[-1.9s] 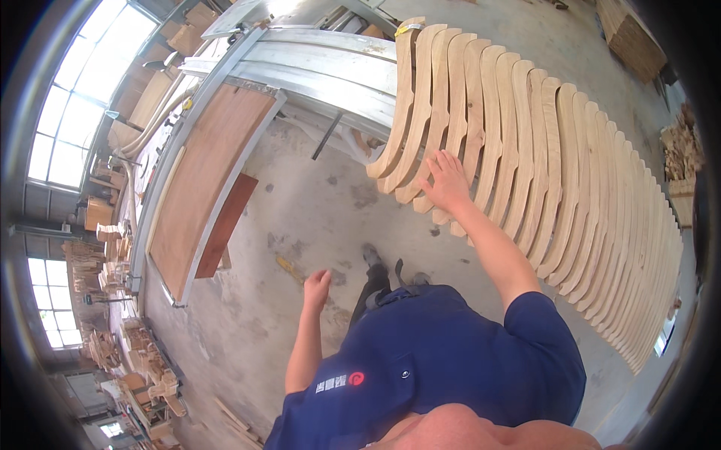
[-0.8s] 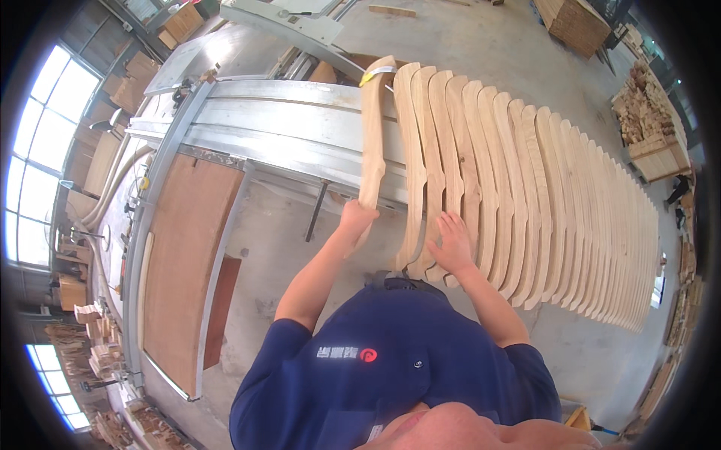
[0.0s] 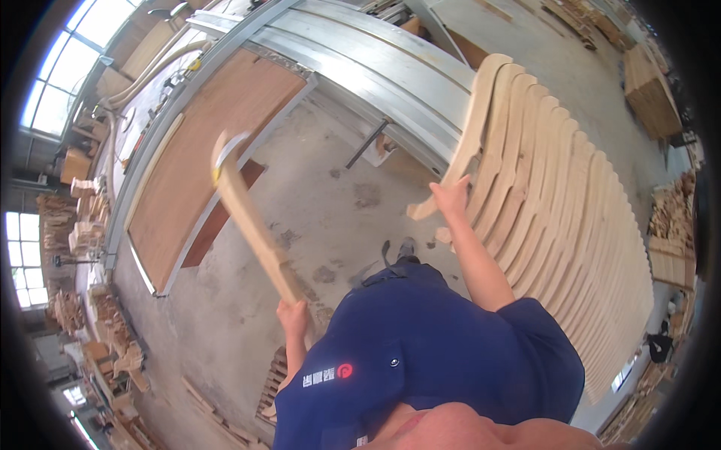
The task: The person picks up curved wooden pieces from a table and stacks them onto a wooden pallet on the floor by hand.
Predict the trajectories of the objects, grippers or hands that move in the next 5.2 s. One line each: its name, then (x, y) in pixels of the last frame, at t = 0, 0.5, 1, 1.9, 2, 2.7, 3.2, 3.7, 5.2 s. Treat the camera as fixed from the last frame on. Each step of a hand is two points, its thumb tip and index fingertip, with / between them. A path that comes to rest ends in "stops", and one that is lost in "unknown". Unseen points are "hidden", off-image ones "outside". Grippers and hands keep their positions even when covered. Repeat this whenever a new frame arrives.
curved wooden piece with tag: (257, 236) (248, 348) (317, 407) (360, 408) (353, 410) (337, 404) (330, 413) (317, 417) (325, 394)
curved wooden piece: (469, 142) (456, 123) (312, 109) (181, 338) (191, 353) (222, 397) (236, 432) (264, 441) (314, 409)
left hand: (302, 300)/(298, 297) (304, 361)/(302, 361) (364, 390)/(367, 391) (372, 381)/(380, 378) (366, 383)/(375, 379) (329, 373)/(334, 369) (314, 390)/(319, 384) (299, 400)/(303, 396) (296, 381)/(303, 378)
right hand: (435, 184)/(466, 174) (427, 152)/(425, 154) (312, 152)/(310, 156) (204, 323)/(209, 317) (204, 333)/(211, 329) (205, 365)/(208, 363) (210, 406)/(212, 403) (235, 420)/(237, 418) (294, 386)/(299, 389)

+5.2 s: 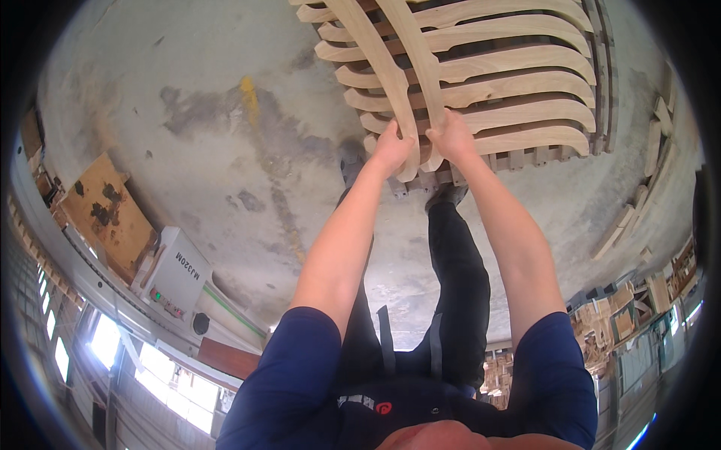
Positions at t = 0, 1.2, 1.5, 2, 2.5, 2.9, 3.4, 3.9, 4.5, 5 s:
curved wooden piece with tag: (377, 56) (363, 24) (367, 25) (365, 32) (376, 46) stops
curved wooden piece: (422, 56) (411, 7) (412, 8) (408, 11) (407, 18) (402, 37) (392, 48) stops
left hand: (410, 137)/(403, 120) outside outside outside/(295, 5) (334, 258)/(328, 238) (345, 272)/(339, 252) (343, 264)/(337, 249) (297, 296)/(294, 289) (321, 349)/(321, 348) (281, 317)/(283, 313)
right hand: (431, 131)/(443, 108) (387, 81)/(403, 38) (385, 82)/(403, 37) (385, 81)/(400, 35) (387, 80)/(401, 36) (409, 56)/(429, 29) (453, 185)/(460, 171) (480, 318)/(488, 301) (500, 269)/(506, 259) (366, 293)/(375, 281)

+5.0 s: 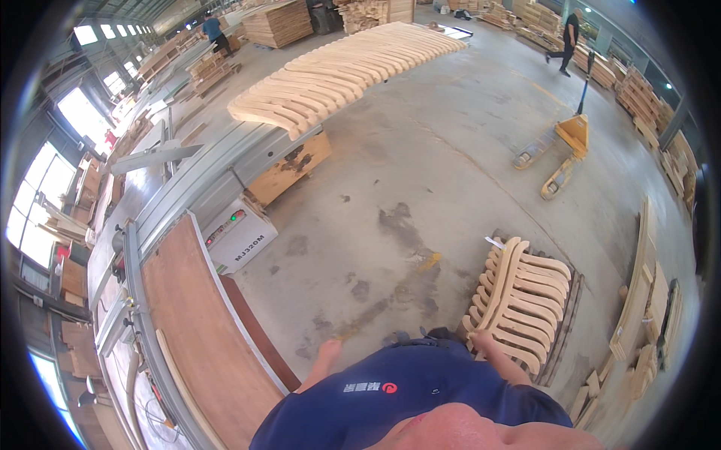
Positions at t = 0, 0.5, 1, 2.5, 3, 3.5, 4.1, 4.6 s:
curved wooden piece: (265, 117) (265, 117) (265, 117) (272, 116) (265, 116) (251, 131) (251, 132) (241, 170)
left hand: (338, 344)/(337, 344) (322, 336)/(321, 338) (310, 253)/(311, 258) (296, 129)/(289, 134) (291, 124)/(291, 130) (276, 148)/(273, 154) (273, 148)/(268, 155) (270, 194)/(268, 202)
right hand: (471, 337)/(472, 338) (457, 286)/(457, 288) (419, 209)/(419, 211) (396, 158)/(395, 157) (321, 117)/(320, 117) (291, 124)/(286, 114) (288, 122)/(281, 119) (284, 130)/(285, 123)

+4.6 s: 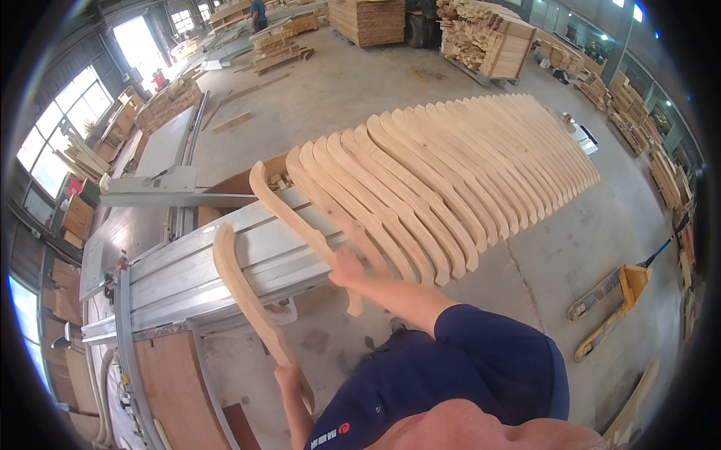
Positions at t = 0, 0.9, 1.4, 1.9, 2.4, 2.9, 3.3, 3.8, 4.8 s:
curved wooden piece: (259, 318) outside (471, 444) (491, 433) (483, 418) (467, 440) outside outside outside
curved wooden piece: (310, 236) (297, 224) (253, 339) outside outside outside outside outside outside
left hand: (296, 363)/(293, 365) (430, 440)/(432, 439) (483, 420)/(486, 416) (490, 402)/(490, 401) (452, 416)/(453, 409) outside outside outside outside
right hand: (334, 272)/(338, 255) (317, 249)/(319, 249) (298, 350)/(294, 345) outside outside outside outside outside outside

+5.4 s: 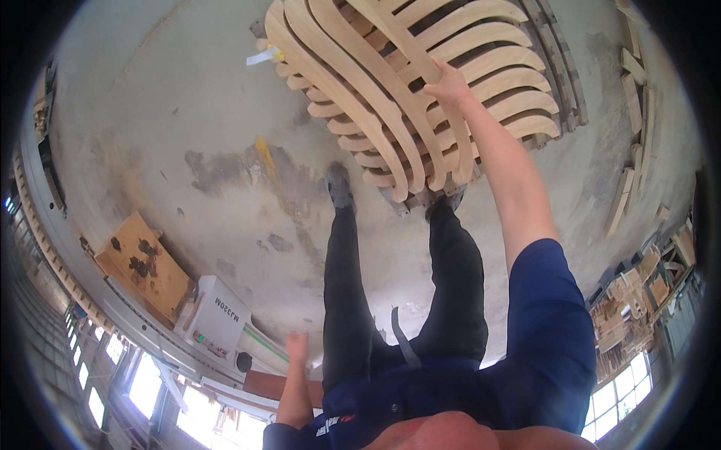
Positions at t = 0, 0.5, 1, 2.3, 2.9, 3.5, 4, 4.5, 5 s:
curved wooden piece: (428, 70) (411, 66) stops
curved wooden piece with knots: hidden hidden hidden hidden hidden hidden (107, 298) (107, 298) (118, 312)
curved wooden piece: hidden hidden hidden hidden hidden hidden (99, 288) (99, 288) (111, 301)
left hand: (301, 332)/(293, 332) (297, 324)/(292, 321) (277, 279)/(274, 272) (254, 347)/(248, 334) (239, 317)/(239, 311) (220, 343)/(223, 339) (262, 353)/(266, 350) (185, 342)/(189, 338) (116, 327)/(124, 322)
right hand: (423, 85)/(423, 60) (446, 138)/(454, 128) (457, 328)/(460, 322) (435, 316)/(434, 311) (399, 348)/(401, 344) (288, 263)/(297, 258) (116, 273)/(111, 262) (101, 324)/(93, 317) (110, 325)/(102, 314)

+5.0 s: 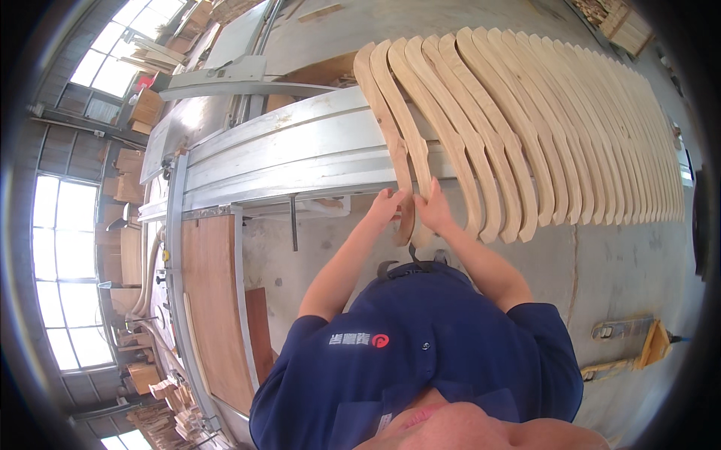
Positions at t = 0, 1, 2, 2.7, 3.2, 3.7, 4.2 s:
curved wooden piece with knots: (393, 141) (323, 197) (326, 333) (413, 413) (471, 403) (473, 397) (472, 406)
curved wooden piece: (416, 141) (401, 156) (382, 153) (287, 240) (313, 402) (362, 427) (373, 441)
left hand: (400, 192)/(393, 191) (330, 266)/(326, 265) (371, 377)/(373, 378) (444, 411)/(451, 410) (471, 401)/(480, 397) (464, 399)/(465, 396) (453, 427)/(459, 419)
right hand: (415, 196)/(433, 176) (404, 205)/(422, 190) (407, 209)/(405, 193) (343, 302)/(330, 288) (326, 407)/(321, 405) (353, 433)/(350, 430) (366, 449)/(362, 446)

